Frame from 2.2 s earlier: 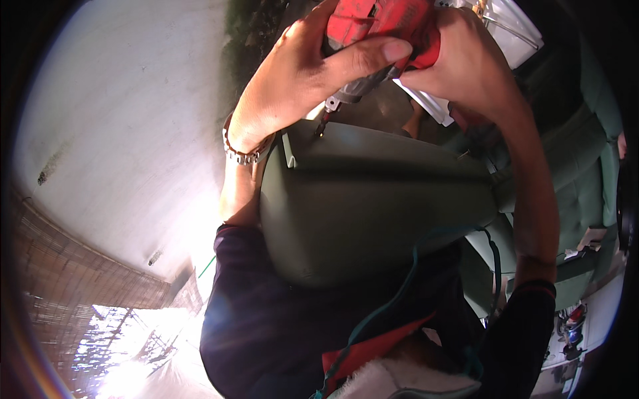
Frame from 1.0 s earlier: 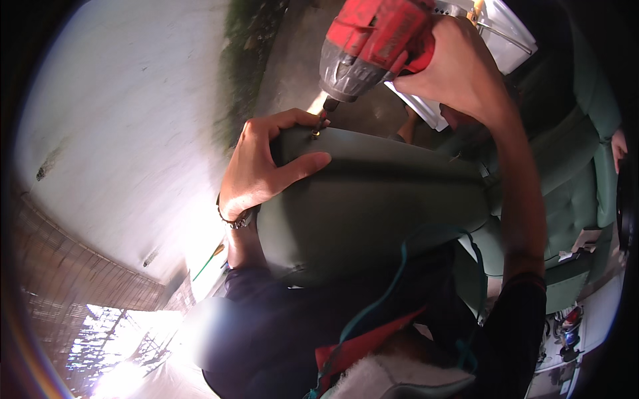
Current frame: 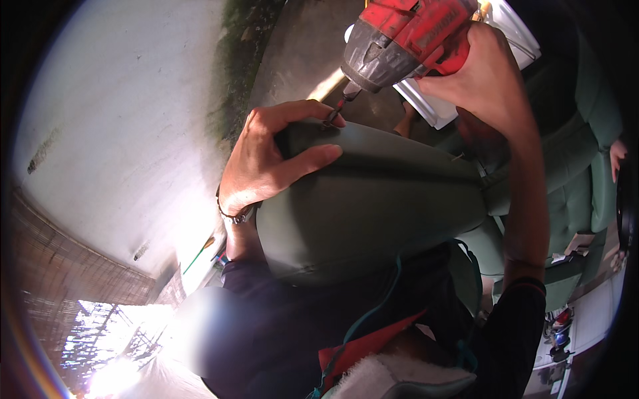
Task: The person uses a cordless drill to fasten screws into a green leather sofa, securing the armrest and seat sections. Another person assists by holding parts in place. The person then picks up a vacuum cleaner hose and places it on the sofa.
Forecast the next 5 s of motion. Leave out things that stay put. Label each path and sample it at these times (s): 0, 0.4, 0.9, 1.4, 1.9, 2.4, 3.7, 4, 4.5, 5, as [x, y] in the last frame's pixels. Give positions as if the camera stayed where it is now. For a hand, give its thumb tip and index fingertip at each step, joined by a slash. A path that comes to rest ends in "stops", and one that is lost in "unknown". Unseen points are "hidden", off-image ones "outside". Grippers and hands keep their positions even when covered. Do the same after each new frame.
red cordless drill: [407, 38] [412, 40] [402, 32] [403, 25] [401, 25] [541, 86] [517, 282] [465, 307] [365, 343] [326, 295]
left hand: [332, 155]/[336, 124] [333, 150]/[341, 112] [331, 146]/[340, 109] [332, 145]/[336, 105] [329, 145]/[326, 113] [331, 128]/[327, 92] [316, 41]/[336, 20] [365, 54]/[395, 32] [434, 97]/[434, 68] [380, 177]/[402, 139]
right hand: [419, 77]/[429, 39] [424, 83]/[430, 47] [421, 66]/[429, 33] [420, 60]/[429, 28] [417, 60]/[426, 34] [509, 108]/[532, 99] [500, 272]/[517, 270] [472, 303]/[484, 297] [367, 389]/[381, 367] [343, 355]/[342, 335]

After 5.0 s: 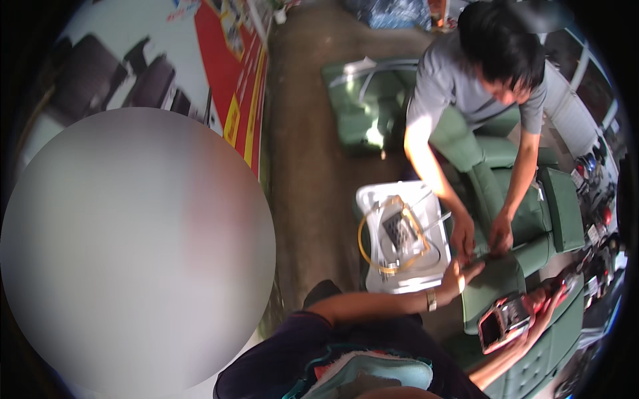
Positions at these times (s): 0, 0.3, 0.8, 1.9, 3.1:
red cordless drill: [527, 307] [496, 326] [411, 301] [337, 211] [264, 218]
left hand: [482, 264]/[469, 259] [473, 280]/[480, 276] [465, 273]/[475, 280] [380, 162]/[380, 168] [304, 153]/[308, 158]
right hand: [560, 290]/[548, 293] [533, 326]/[525, 326] [414, 275]/[421, 286] [344, 199]/[340, 206] [273, 220]/[272, 219]

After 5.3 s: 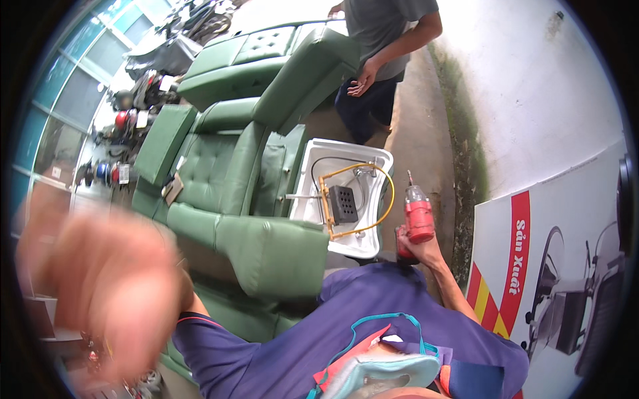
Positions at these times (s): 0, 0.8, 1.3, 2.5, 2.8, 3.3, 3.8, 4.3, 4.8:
red cordless drill: [418, 219] [352, 133] [350, 130] [347, 133] [346, 131] [347, 130] [345, 130] stops
left hand: [99, 249]/[94, 141] [340, 95]/[350, 101] [345, 92]/[351, 100] [346, 92]/[351, 101] [346, 92]/[351, 99] [346, 91]/[351, 99] [345, 91]/[351, 98] [344, 91]/[351, 100] [345, 87]/[350, 94]
right hand: [399, 238]/[404, 220] [362, 144]/[358, 124] [358, 142]/[358, 123] [355, 143]/[354, 124] [354, 141]/[354, 123] [356, 141]/[354, 123] [352, 141]/[352, 124] [347, 142]/[349, 128] [345, 142]/[348, 125]

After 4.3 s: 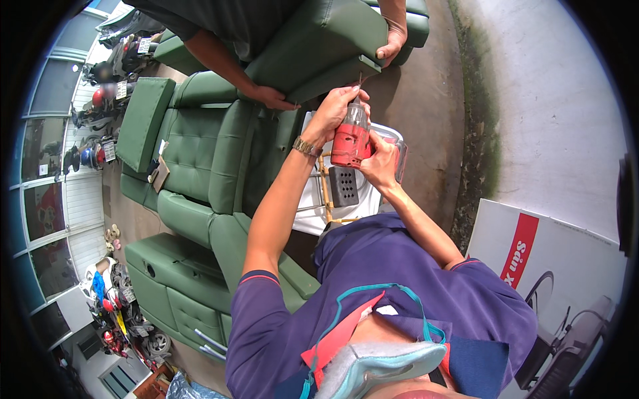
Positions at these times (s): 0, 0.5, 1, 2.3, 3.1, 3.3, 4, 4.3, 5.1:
red cordless drill: [352, 141] [349, 142] [350, 139] [442, 191] [440, 198] [439, 197] [435, 205] [431, 205] [424, 197]
left hand: [357, 87]/[365, 100] [359, 80]/[364, 89] [357, 78]/[362, 84] [335, 56]/[352, 66] [336, 52]/[341, 65] [337, 51]/[341, 64] [332, 50]/[340, 62] [335, 55]/[333, 67] [375, 61]/[354, 47]
right hand: [355, 154]/[359, 135] [352, 157]/[358, 133] [346, 152]/[361, 134] [429, 196]/[435, 194] [427, 206]/[433, 207] [427, 205]/[433, 205] [426, 211]/[431, 207] [423, 212]/[428, 203] [418, 204]/[423, 193]

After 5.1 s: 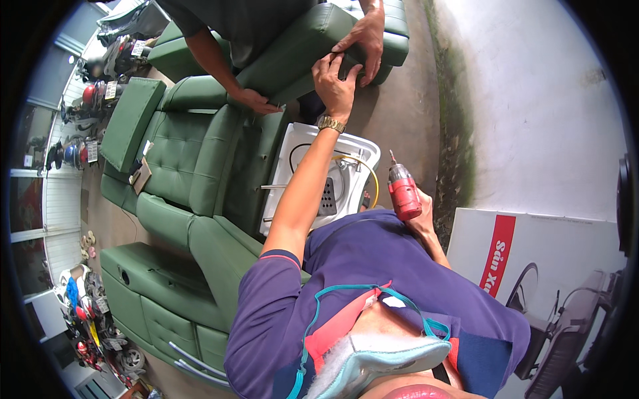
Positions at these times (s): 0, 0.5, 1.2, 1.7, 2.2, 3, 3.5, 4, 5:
red cordless drill: [403, 194] [399, 189] [400, 189] [408, 192] [414, 189] [402, 176] [399, 195] [408, 193] [421, 177]
left hand: [360, 67]/[342, 55] [361, 67]/[346, 54] [363, 67]/[345, 53] [363, 68]/[336, 57] [349, 76]/[339, 52] [342, 79]/[330, 61] [343, 76]/[331, 59] [347, 74]/[338, 54] [351, 71]/[341, 52]
right hand: [398, 200]/[402, 190] [394, 196]/[399, 187] [395, 195]/[398, 185] [402, 198]/[405, 191] [404, 196]/[410, 193] [382, 181]/[386, 174] [376, 193]/[386, 197] [381, 194]/[387, 192] [396, 185]/[395, 171]

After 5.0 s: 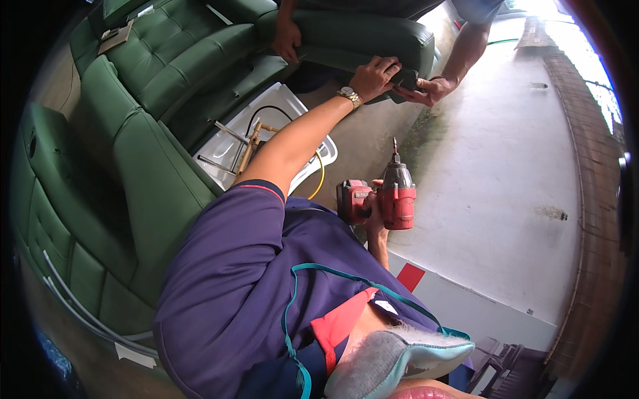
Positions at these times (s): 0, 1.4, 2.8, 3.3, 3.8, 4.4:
red cordless drill: [394, 199] [381, 200] [378, 200] [381, 206] [379, 204] [367, 220]
left hand: [392, 84]/[400, 66] [388, 83]/[396, 67] [383, 82]/[394, 64] [388, 81]/[395, 61] [363, 72]/[391, 52] [358, 77]/[389, 60]
right hand: [370, 194]/[375, 182] [359, 197]/[362, 187] [355, 191]/[360, 193] [363, 188]/[364, 192] [352, 196]/[349, 205] [338, 212]/[338, 217]

